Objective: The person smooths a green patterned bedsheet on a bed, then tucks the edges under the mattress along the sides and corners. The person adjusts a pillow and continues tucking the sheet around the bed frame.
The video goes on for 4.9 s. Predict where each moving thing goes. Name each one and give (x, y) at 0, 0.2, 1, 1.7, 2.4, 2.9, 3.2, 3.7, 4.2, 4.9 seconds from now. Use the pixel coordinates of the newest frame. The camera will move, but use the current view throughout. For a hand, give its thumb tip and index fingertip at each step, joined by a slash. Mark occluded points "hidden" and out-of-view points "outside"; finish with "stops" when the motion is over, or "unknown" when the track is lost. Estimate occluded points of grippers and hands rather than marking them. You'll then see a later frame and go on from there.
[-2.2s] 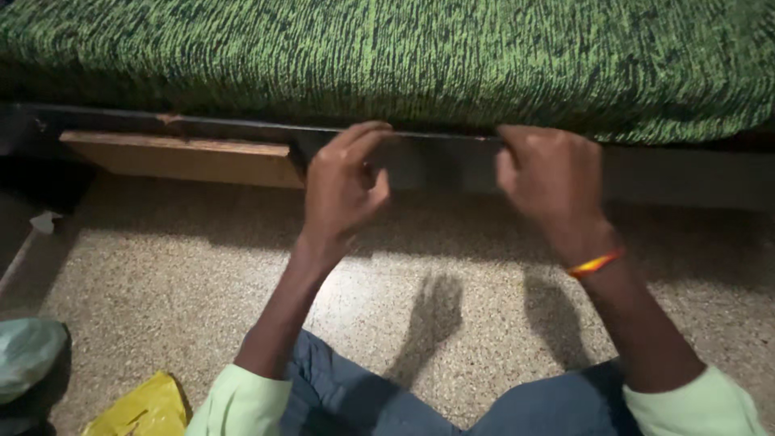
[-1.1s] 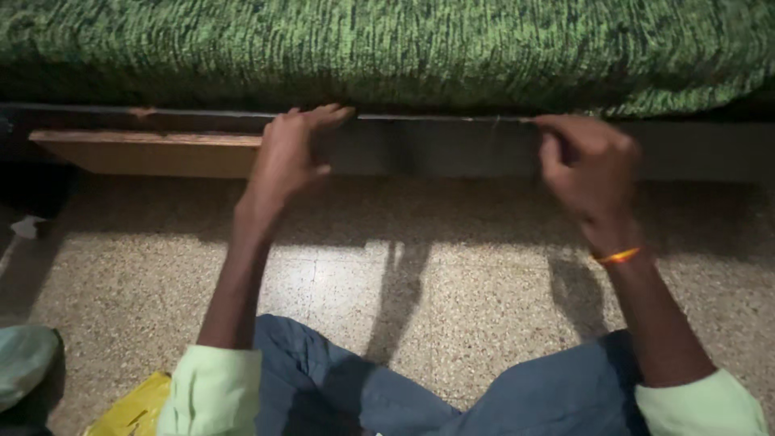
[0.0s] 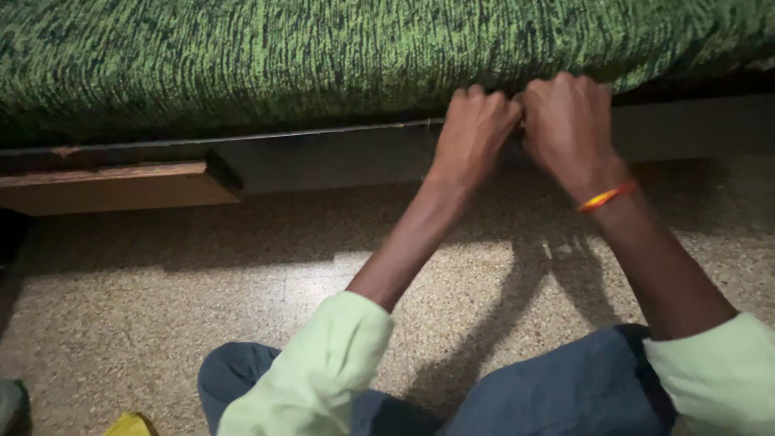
green patterned bedsheet: (363, 61) (365, 58) (366, 59) (372, 57) (368, 66) (401, 46) (420, 36) (431, 38) (439, 42) (433, 51)
left hand: (493, 123)/(503, 112) (482, 168)/(483, 112) (503, 113)/(508, 111) (509, 103)/(503, 102) (492, 101)/(498, 97) (488, 106)/(493, 102) (491, 106)/(489, 99) (444, 124)/(456, 109) (482, 144)/(488, 127) (497, 157)/(527, 98)
right hand: (534, 113)/(535, 110) (539, 120)/(533, 96) (554, 136)/(549, 106) (533, 107)/(539, 90) (536, 112)/(539, 109) (534, 109)/(536, 93) (525, 104)/(535, 94) (574, 136)/(567, 116) (650, 64)/(649, 95) (640, 108)/(635, 138)

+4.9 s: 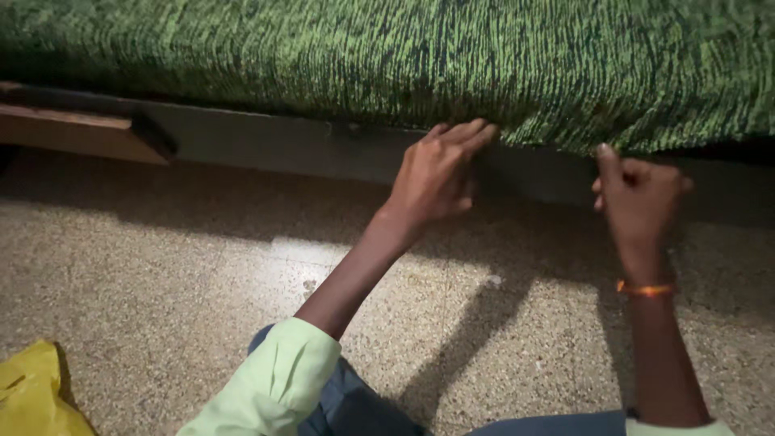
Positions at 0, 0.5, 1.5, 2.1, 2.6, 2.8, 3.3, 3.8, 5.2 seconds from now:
green patterned bedsheet: (406, 63) (396, 59) (411, 57) (403, 59) (407, 63) (401, 63) (411, 62) (416, 68) (428, 47)
left hand: (455, 176)/(487, 123) (443, 178)/(464, 124) (414, 182)/(425, 115) (385, 140)/(397, 117) (327, 141)/(338, 99) (308, 133)/(324, 96) (297, 133)/(323, 100) (330, 161)/(328, 104) (448, 170)/(483, 107)
right hand: (608, 153)/(601, 183) (512, 163)/(504, 128) (471, 152)/(467, 122) (433, 149)/(423, 109) (435, 151)/(425, 104) (436, 153)/(425, 108) (433, 155)/(424, 108) (457, 160)/(447, 127) (724, 157)/(717, 140)

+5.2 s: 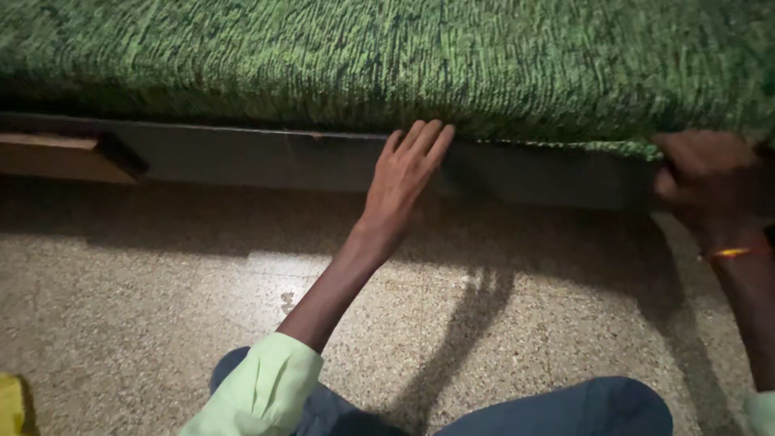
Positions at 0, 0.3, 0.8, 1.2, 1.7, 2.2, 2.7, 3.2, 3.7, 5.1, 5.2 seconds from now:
green patterned bedsheet: (394, 67) (388, 58) (394, 58) (398, 49) (390, 51) (392, 45) (400, 50) (392, 60) (410, 52) (448, 66) (458, 63)
left hand: (418, 184)/(448, 123) (422, 175)/(443, 127) (438, 157)/(450, 126) (437, 192)/(450, 127) (444, 171)/(462, 135) (465, 149)/(476, 128) (479, 133)/(485, 127) (482, 165)/(498, 117) (498, 145)/(508, 123) (518, 177)/(528, 134) (519, 182)/(531, 131)
right hand: (669, 166)/(662, 150) (656, 168)/(663, 150) (492, 183)/(487, 145) (508, 165)/(490, 131) (606, 162)/(578, 143) (637, 171)/(609, 133) (524, 169)/(508, 125) (521, 152)/(513, 123) (573, 159)/(565, 128) (579, 161)/(579, 134) (576, 162)/(577, 134)

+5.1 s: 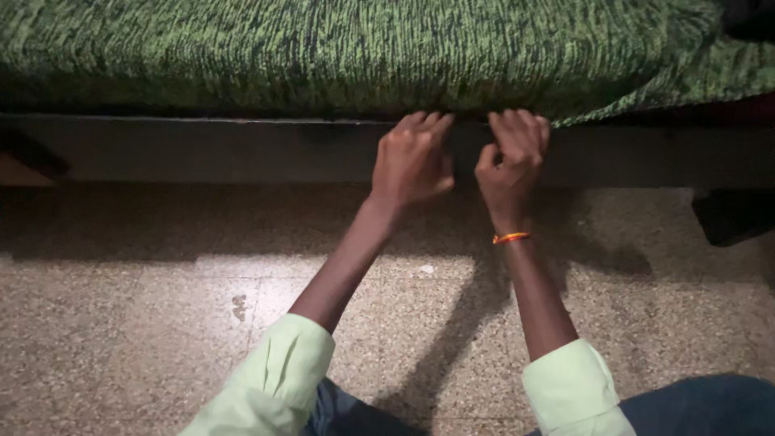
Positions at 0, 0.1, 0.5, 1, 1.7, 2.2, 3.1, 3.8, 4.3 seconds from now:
green patterned bedsheet: (363, 58) (372, 55) (358, 61) (350, 65) (352, 60) (348, 64) (345, 40) (340, 44) (353, 28)
left hand: (442, 162)/(445, 120) (443, 167)/(447, 116) (464, 144)/(471, 111) (455, 154)/(463, 120) (456, 148)/(470, 109) (457, 142)/(468, 109) (478, 152)/(477, 124) (469, 151)/(483, 103) (474, 139)/(487, 98)
right hand: (498, 143)/(493, 117) (494, 144)/(491, 117) (525, 145)/(519, 121) (520, 145)/(524, 115) (506, 157)/(513, 115) (506, 152)/(510, 110) (521, 133)/(513, 108) (531, 146)/(527, 109) (545, 126)/(532, 95)

